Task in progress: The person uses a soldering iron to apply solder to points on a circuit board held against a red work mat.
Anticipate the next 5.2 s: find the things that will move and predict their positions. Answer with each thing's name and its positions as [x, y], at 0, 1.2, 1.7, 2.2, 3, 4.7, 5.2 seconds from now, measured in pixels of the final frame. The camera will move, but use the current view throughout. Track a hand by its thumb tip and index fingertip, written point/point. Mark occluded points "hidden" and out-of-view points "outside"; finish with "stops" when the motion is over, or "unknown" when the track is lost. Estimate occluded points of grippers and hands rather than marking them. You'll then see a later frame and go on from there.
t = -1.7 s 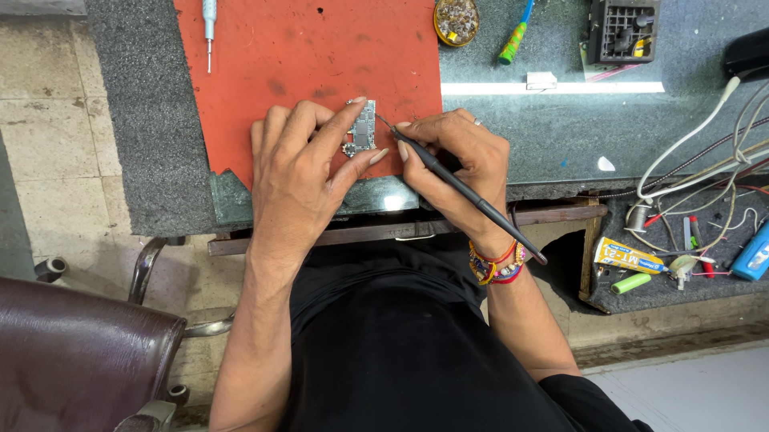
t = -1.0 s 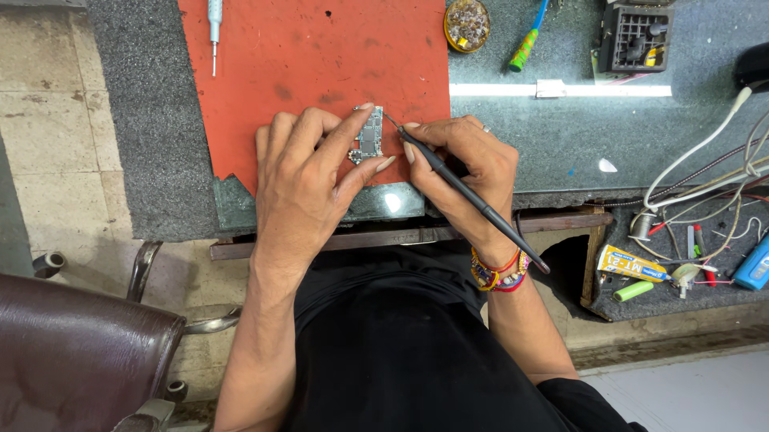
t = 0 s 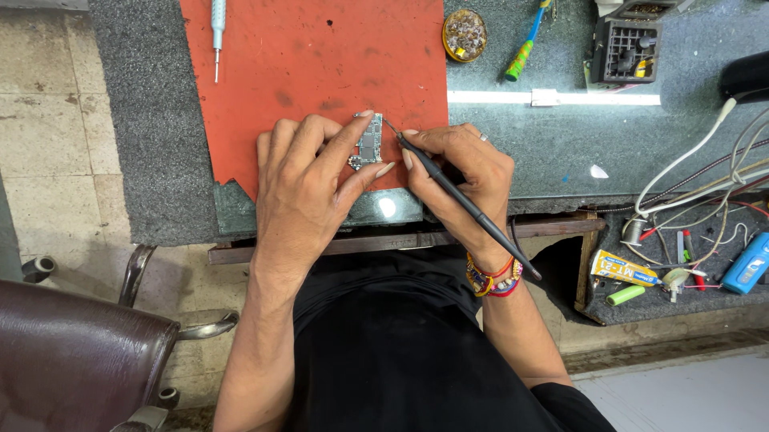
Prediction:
black soldering iron: [459, 197] [509, 135] [499, 176] [459, 201] stops
right hand: [410, 155]/[412, 136] [464, 79]/[473, 59] [452, 124]/[457, 110] [410, 158]/[415, 141] [408, 156]/[411, 139] stops

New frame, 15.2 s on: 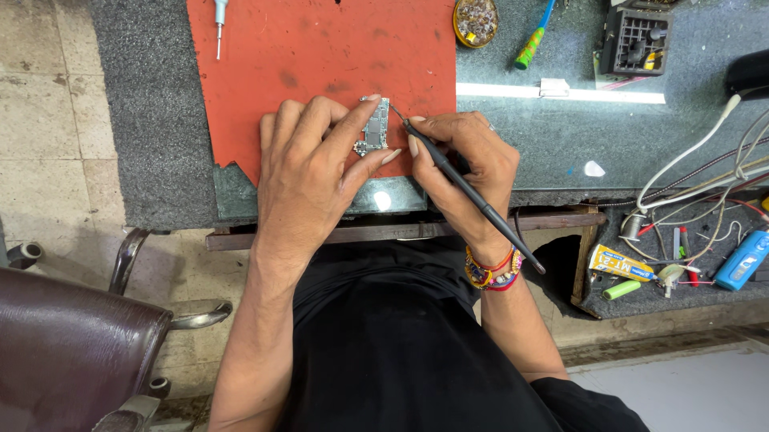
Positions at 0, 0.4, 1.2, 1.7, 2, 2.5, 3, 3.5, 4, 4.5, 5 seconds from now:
black soldering iron: [463, 186] [462, 186] [516, 148] [492, 166] [477, 181] [462, 197] [456, 218] [453, 232] [542, 150] [488, 106] [515, 132]
round yellow flux tin: [476, 22] [476, 22] [476, 22] [476, 22] [476, 22] [476, 22] [476, 22] [476, 22] [476, 22] [441, 43] [401, 62]
left hand: [392, 160]/[375, 102] [393, 159]/[375, 101] [394, 161]/[374, 104] [395, 159]/[374, 102] [393, 156]/[373, 101] [394, 157]/[371, 102] [393, 161]/[372, 104] [393, 164]/[373, 108] [395, 169]/[375, 114] [393, 162]/[370, 104] [385, 123]/[357, 57]
right hand: [414, 140]/[419, 123] [414, 141]/[419, 124] [493, 116]/[475, 112] [450, 123]/[449, 116] [433, 131]/[438, 122] [426, 149]/[429, 135] [426, 173]/[417, 159] [428, 184]/[411, 172] [498, 86]/[510, 66] [440, 81]/[458, 41] [480, 94]/[476, 67]

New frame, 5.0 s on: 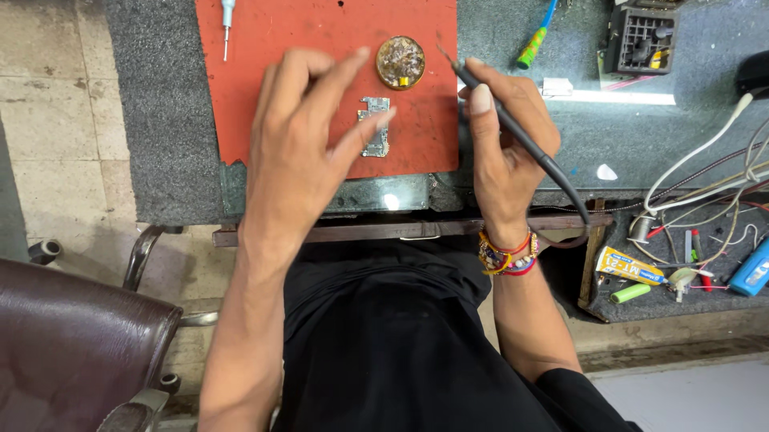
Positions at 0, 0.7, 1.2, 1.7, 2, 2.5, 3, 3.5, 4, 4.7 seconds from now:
black soldering iron: [514, 128] [512, 143] [492, 147] [485, 150] [487, 148] [484, 149] [486, 145] [523, 139] [478, 177] [473, 176]
round yellow flux tin: [400, 62] [403, 42] [405, 49] [406, 52] [409, 51] [409, 50] [409, 46] [392, 55] stops
left hand: [386, 122]/[357, 58] [400, 80]/[410, 12] [386, 81]/[414, 22] [384, 75]/[419, 27] [385, 72]/[421, 27] [387, 72]/[421, 25] [392, 67]/[416, 21] [379, 133]/[350, 55] [381, 158]/[367, 96] [380, 157]/[367, 95]
right hand: [478, 91]/[474, 65] [467, 98]/[467, 80] [443, 105]/[444, 82] [435, 107]/[437, 83] [437, 106]/[439, 81] [437, 104]/[438, 81] [443, 102]/[445, 80] [489, 112]/[470, 116] [428, 148]/[423, 126] [423, 145]/[420, 125]

